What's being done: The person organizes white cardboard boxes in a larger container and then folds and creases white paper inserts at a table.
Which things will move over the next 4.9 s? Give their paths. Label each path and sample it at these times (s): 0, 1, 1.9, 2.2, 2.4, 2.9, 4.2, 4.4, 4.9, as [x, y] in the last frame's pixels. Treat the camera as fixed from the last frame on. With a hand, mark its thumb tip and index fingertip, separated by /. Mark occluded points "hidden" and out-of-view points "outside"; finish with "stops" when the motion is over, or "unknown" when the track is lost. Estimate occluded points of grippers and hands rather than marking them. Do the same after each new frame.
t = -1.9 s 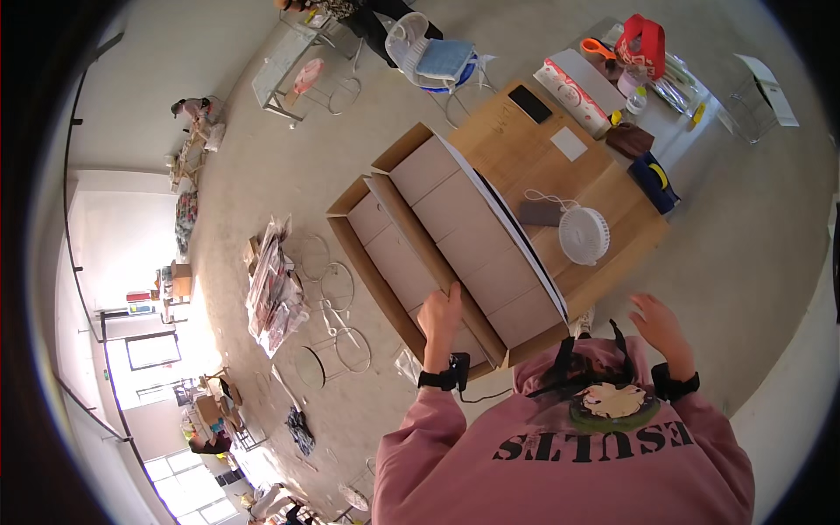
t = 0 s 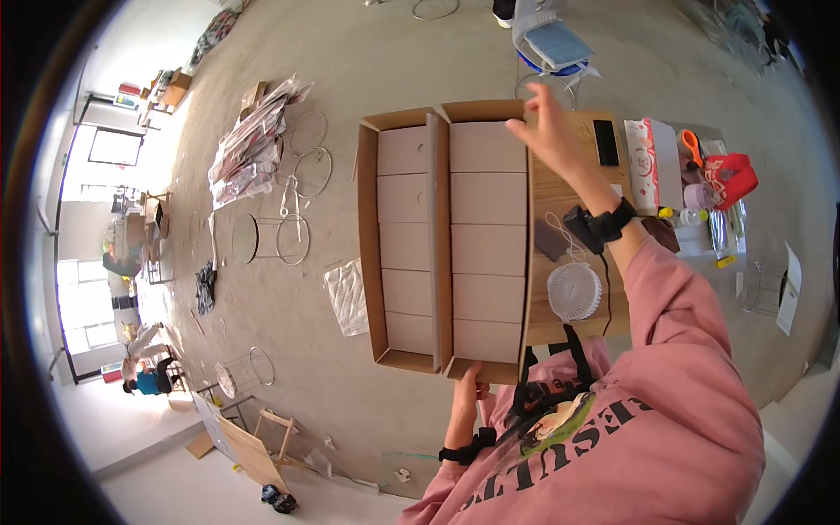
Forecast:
long cardboard carton with white lid, filled with white boxes: [486, 243] [618, 249] [647, 322] [634, 296] [627, 287] [629, 283] [641, 286] stops
left hand: [475, 363]/[480, 373] [514, 400]/[522, 388] [606, 412]/[604, 411] [611, 391]/[609, 391] [610, 378]/[608, 384] [613, 367]/[615, 376] [470, 372]/[465, 356] [476, 374]/[469, 351] [480, 365]/[468, 345]
right hand: [512, 123]/[524, 93] [733, 104]/[736, 103] [702, 243]/[709, 246] [673, 216]/[676, 214] [658, 208]/[661, 206] [665, 216]/[669, 200] [520, 347]/[525, 323] [506, 329]/[509, 306] [506, 320]/[501, 301]

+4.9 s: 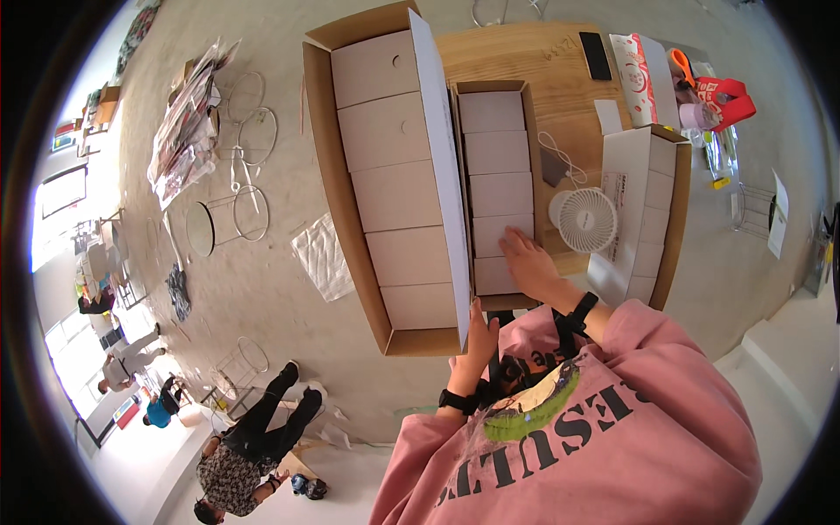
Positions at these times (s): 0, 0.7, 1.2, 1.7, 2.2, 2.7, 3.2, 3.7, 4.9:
right hand: [514, 263]/[505, 242] [515, 262]/[506, 240] [515, 261]/[505, 240] [512, 262]/[504, 240] [507, 260]/[503, 242] [509, 219]/[498, 191] [475, 146]/[484, 108] [490, 107]/[492, 97] [479, 157]/[483, 112]

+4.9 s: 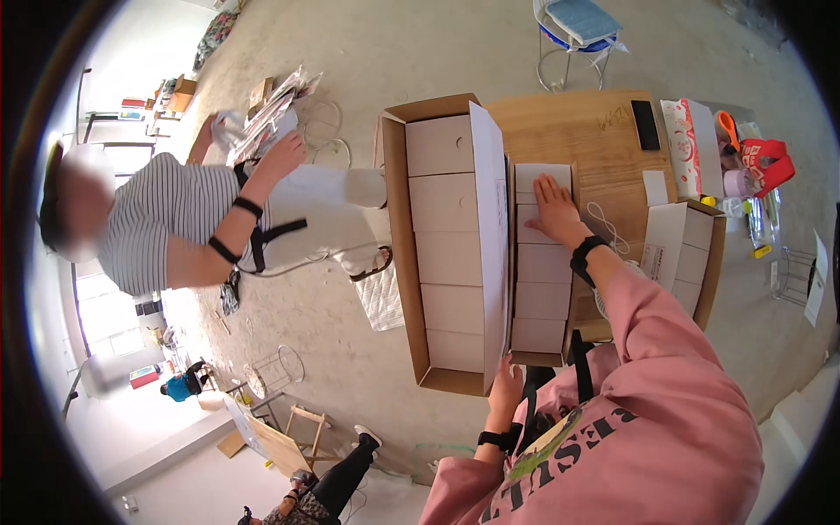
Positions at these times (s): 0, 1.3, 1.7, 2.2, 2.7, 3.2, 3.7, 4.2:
left hand: [518, 366]/[510, 354] [527, 368]/[514, 352] [526, 372]/[517, 354] [520, 376]/[518, 356] [464, 373]/[464, 374] [490, 412]/[491, 409] [495, 451]/[497, 448] [500, 465]/[504, 461]
right hand: [531, 222]/[538, 181] [543, 209]/[540, 180] [547, 241]/[553, 210] [562, 310]/[582, 281] [590, 417]/[592, 416] [642, 395]/[639, 395] [658, 371]/[651, 365] [654, 352]/[666, 332]

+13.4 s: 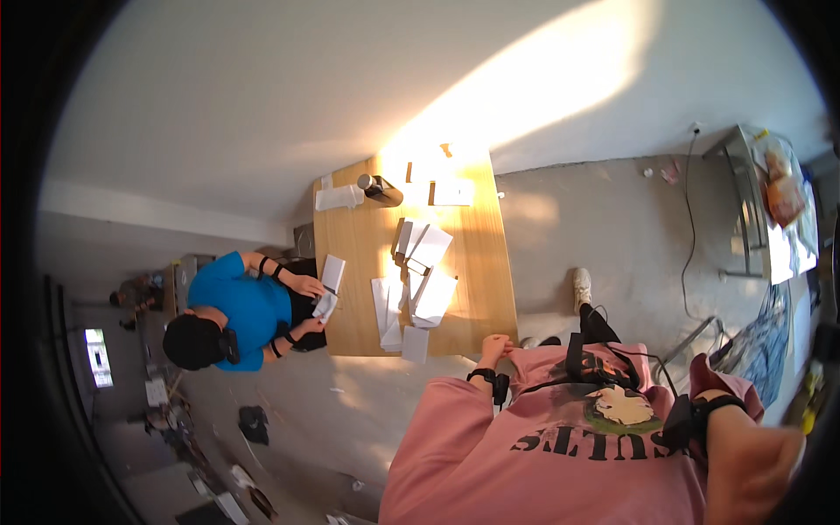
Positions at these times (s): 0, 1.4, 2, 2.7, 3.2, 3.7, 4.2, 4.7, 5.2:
small white cardboard box: [425, 169] [436, 174] [482, 215] [659, 278] [628, 250] [615, 234] [621, 238] [611, 226] [590, 216]
left hand: [506, 337]/[509, 338] [533, 244]/[534, 245] [493, 239]/[490, 245] [680, 304]/[661, 314] [704, 251]/[680, 281] [691, 250]/[675, 267] [690, 260]/[664, 295] [691, 249]/[684, 259] [671, 221]/[651, 265]
right hand: [788, 440]/[797, 415] [448, 182]/[432, 158] [500, 187]/[451, 205] [661, 227]/[641, 245] [621, 223]/[603, 247] [612, 210]/[598, 230] [624, 207]/[601, 230] [602, 201]/[588, 226] [588, 188]/[570, 208]

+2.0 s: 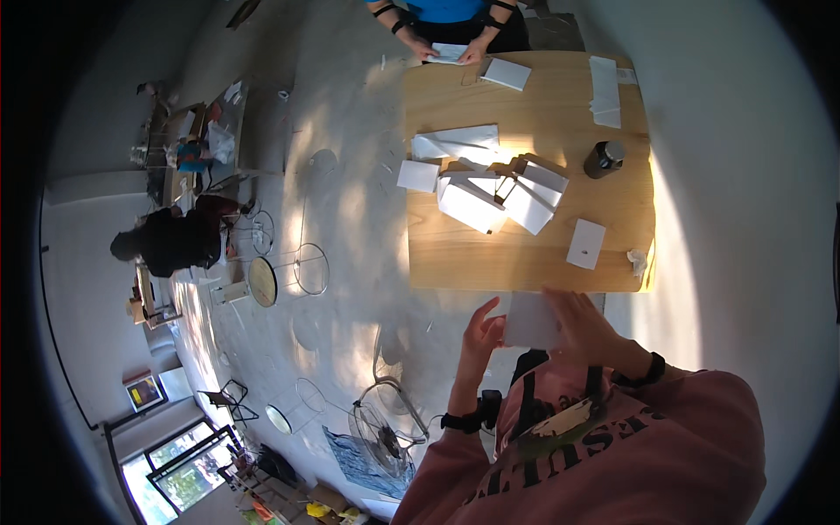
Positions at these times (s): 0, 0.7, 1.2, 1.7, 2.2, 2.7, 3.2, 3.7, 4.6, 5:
small white cardboard box: [532, 319] [419, 477] [451, 456] [470, 448] [465, 451] [478, 446] [495, 430] [501, 435] [504, 423] [519, 411]
left hand: [504, 322]/[503, 308] [397, 484]/[396, 466] [418, 521]/[405, 498] [428, 508]/[418, 495] [425, 500]/[404, 479] [429, 508]/[419, 505] [451, 505]/[424, 482] [436, 500]/[442, 494] [428, 504]/[402, 501] [446, 493]/[435, 478]
right hand: [558, 343]/[553, 284] [436, 511]/[427, 496] [453, 484]/[443, 460] [464, 483]/[456, 463] [461, 493]/[453, 468] [479, 474]/[468, 449] [492, 470]/[486, 444] [500, 469]/[492, 441] [504, 462]/[492, 437] [494, 487]/[493, 454]

